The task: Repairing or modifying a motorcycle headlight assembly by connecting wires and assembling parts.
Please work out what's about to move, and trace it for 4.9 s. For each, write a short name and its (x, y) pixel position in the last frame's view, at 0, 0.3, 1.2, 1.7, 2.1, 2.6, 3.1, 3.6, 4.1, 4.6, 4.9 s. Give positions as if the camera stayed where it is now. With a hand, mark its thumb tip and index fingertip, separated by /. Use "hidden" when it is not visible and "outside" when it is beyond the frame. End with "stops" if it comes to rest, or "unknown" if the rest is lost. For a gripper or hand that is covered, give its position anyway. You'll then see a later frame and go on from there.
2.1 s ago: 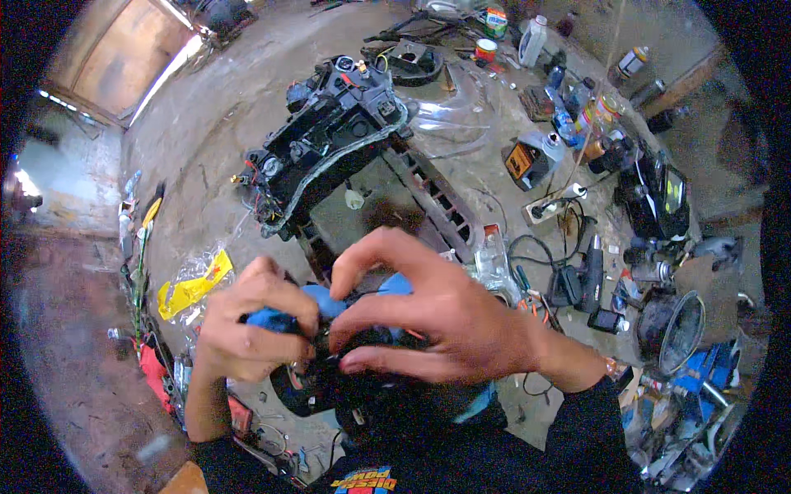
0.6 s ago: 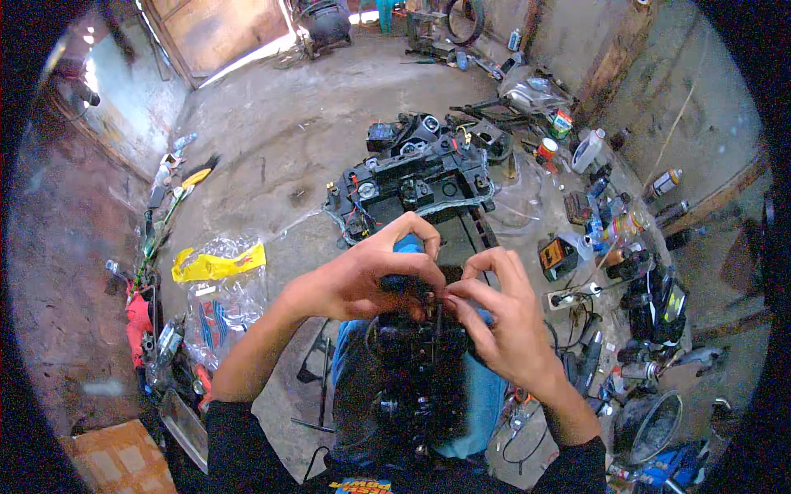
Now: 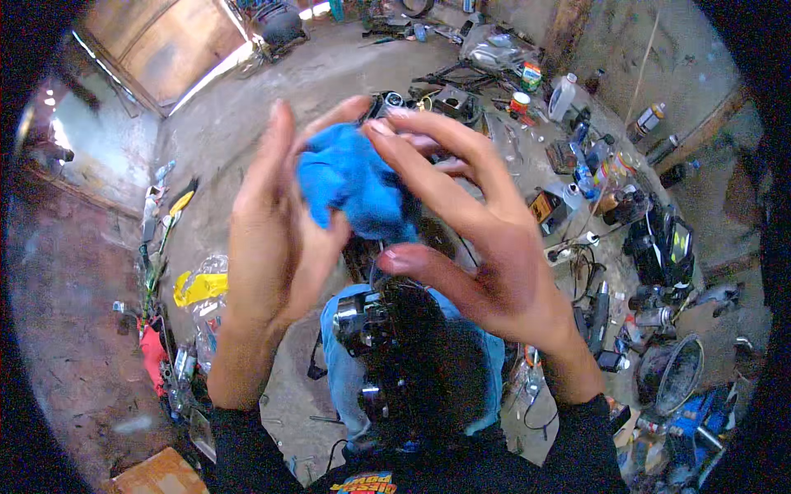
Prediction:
black twin-lens projector headlight assembly: (393, 352) (393, 352) (397, 355) (393, 356) (340, 376) (361, 376) (402, 360) (404, 356) (409, 337) stops
blue cloth: (352, 183) (444, 205) (456, 295) (554, 332) (505, 366) (512, 372) stops
left hand: (269, 113)/(361, 114) (330, 139)/(406, 153) (351, 340)/(342, 269) (271, 328)/(294, 258) (288, 336)/(283, 316) (296, 351)/(282, 330) (380, 376)/(343, 347) (400, 361)/(390, 311) (410, 337)/(390, 272) (401, 334)/(392, 268) (402, 332)/(390, 268)
right hand: (406, 242)/(395, 154) (453, 185)/(463, 165) (442, 337)/(426, 311) (537, 333)/(534, 333) (490, 369)/(499, 365) (512, 291)/(515, 277) (518, 282)/(517, 281) (539, 263)/(541, 257) (510, 316)/(514, 305) (470, 325)/(474, 310) (452, 333)/(448, 317)

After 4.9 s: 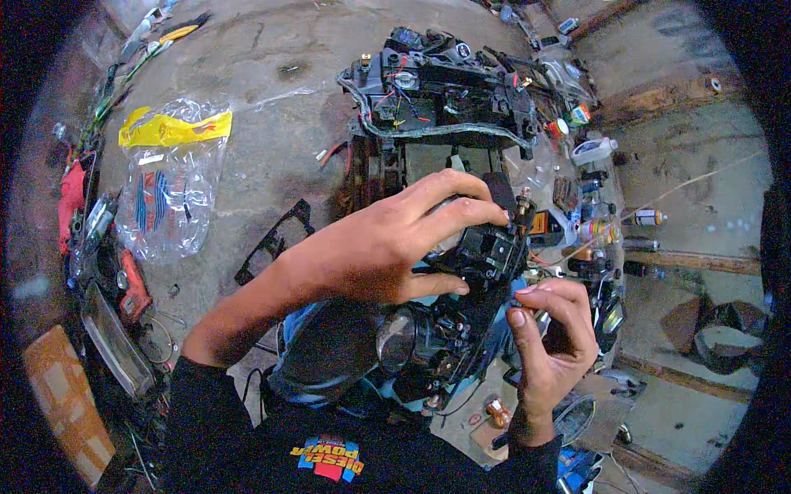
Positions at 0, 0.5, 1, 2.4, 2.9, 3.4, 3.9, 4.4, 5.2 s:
small metal screw: hidden hidden hidden hidden (311, 251) (367, 275) (473, 314) (462, 287) (473, 288)
left hand: (453, 290)/(504, 222) (458, 294)/(516, 228) (298, 170)/(307, 136) (299, 278)/(305, 250) (312, 273)/(305, 271) (448, 314)/(461, 290) (435, 322)/(453, 302) (434, 298)/(442, 285) (450, 300)/(450, 287)
right hand: (511, 313)/(523, 297) (509, 313)/(518, 297) (597, 283)/(600, 272) (477, 268)/(479, 262) (477, 284)/(484, 277) (575, 286)/(582, 279) (489, 312)/(493, 295) (510, 313)/(520, 292) (493, 319)/(508, 302)

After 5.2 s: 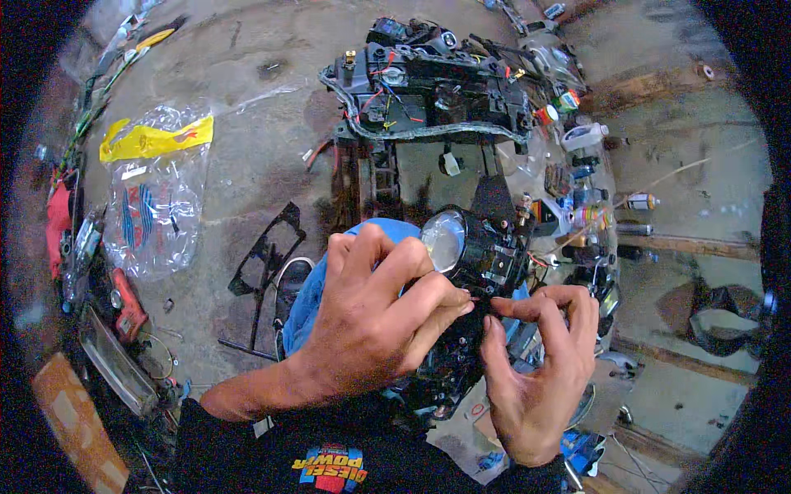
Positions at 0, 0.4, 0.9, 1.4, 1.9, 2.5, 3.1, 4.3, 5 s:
left hand: (452, 312)/(453, 302) (453, 316)/(454, 304) (456, 317)/(450, 305) (449, 315)/(451, 304) (436, 313)/(453, 293) (419, 317)/(457, 291) (416, 315)/(456, 297) (413, 307)/(455, 300) (405, 313)/(453, 308)
right hand: (496, 329)/(511, 312) (492, 324)/(507, 312) (490, 321)/(504, 317) (484, 318)/(502, 308) (480, 315)/(499, 305) (474, 313)/(497, 305) (477, 315)/(499, 302) (488, 322)/(511, 302) (516, 334)/(527, 317)

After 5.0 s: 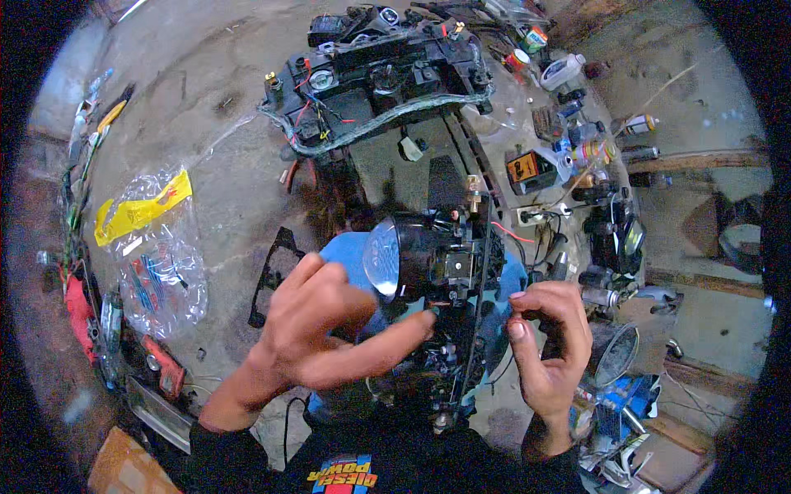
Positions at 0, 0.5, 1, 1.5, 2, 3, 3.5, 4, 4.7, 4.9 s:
left hand: (382, 330)/(424, 319) (361, 345)/(396, 324) (353, 341)/(403, 327) (381, 360)/(407, 335) (396, 365)/(370, 362) (436, 397)/(440, 382) (400, 348)/(433, 330) (407, 345)/(433, 330) (420, 336)/(423, 324) (422, 333)/(424, 323)
right hand: (516, 321)/(524, 301) (489, 377)/(506, 338) (487, 356)/(496, 329) (499, 345)/(507, 321) (509, 338)/(515, 315) (446, 391)/(460, 388) (496, 342)/(503, 333) (493, 332)/(498, 325) (484, 337)/(491, 321) (486, 333)/(490, 316)

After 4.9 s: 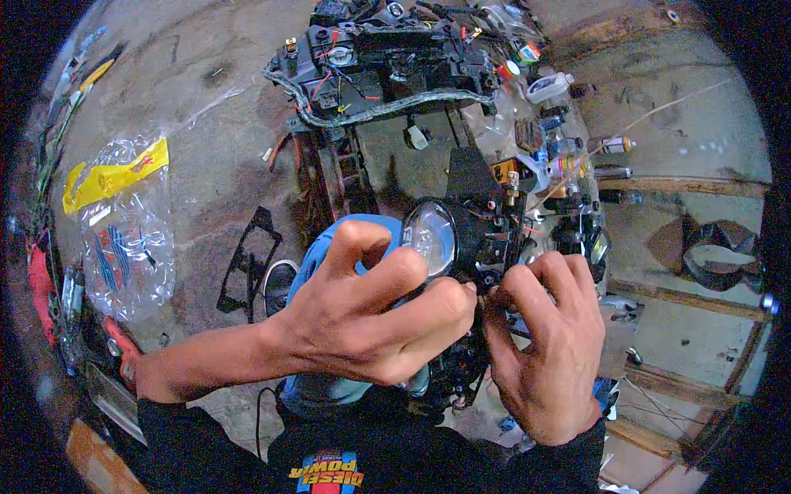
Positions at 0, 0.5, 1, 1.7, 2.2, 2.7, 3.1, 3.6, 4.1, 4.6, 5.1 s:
left hand: (436, 313)/(447, 300) (429, 317)/(453, 298) (419, 317)/(456, 293) (409, 315)/(453, 286) (396, 319)/(442, 291) (400, 320)/(452, 293) (399, 316)/(441, 294) (407, 319)/(449, 288) (402, 325)/(454, 278) (406, 300)/(465, 271) (437, 284)/(440, 272)
right hand: (497, 313)/(508, 295) (499, 315)/(512, 302) (487, 302)/(516, 286) (479, 303)/(508, 287) (474, 308)/(501, 298) (473, 301)/(505, 295) (473, 300)/(504, 295) (475, 301)/(514, 295) (484, 299)/(524, 317) (483, 281)/(515, 287) (479, 287)/(515, 300)

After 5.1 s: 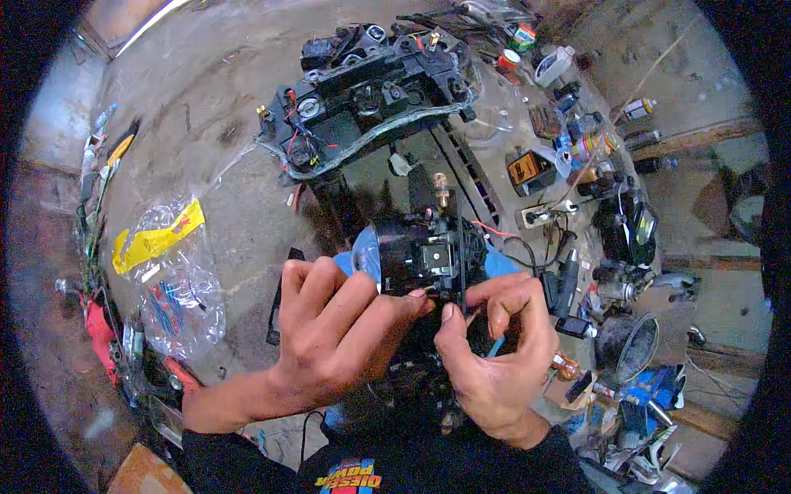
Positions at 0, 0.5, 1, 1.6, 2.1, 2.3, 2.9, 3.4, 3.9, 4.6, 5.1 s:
black twin-lens projector headlight assembly: (430, 315) (430, 318) (416, 308) (425, 301) (407, 304) (396, 310) (357, 318) (361, 318) (360, 319) (371, 327) (395, 321)
left hand: (410, 311)/(403, 303) (411, 325)/(398, 326) (413, 323)/(394, 310) (380, 313)/(370, 295) (370, 310)/(354, 297) (358, 314)/(337, 303) (312, 330)/(312, 305) (315, 340)/(311, 310) (328, 328)/(306, 335) (341, 316)/(309, 339) (375, 321)/(341, 317)
right hand: (451, 311)/(486, 322) (449, 319)/(483, 352) (439, 323)/(475, 340) (475, 331)/(471, 309) (426, 388)/(422, 335) (415, 397)/(401, 348) (341, 434)/(344, 369) (348, 429)/(347, 366) (350, 435)/(353, 367) (584, 266)/(597, 242) (497, 275)/(501, 265)

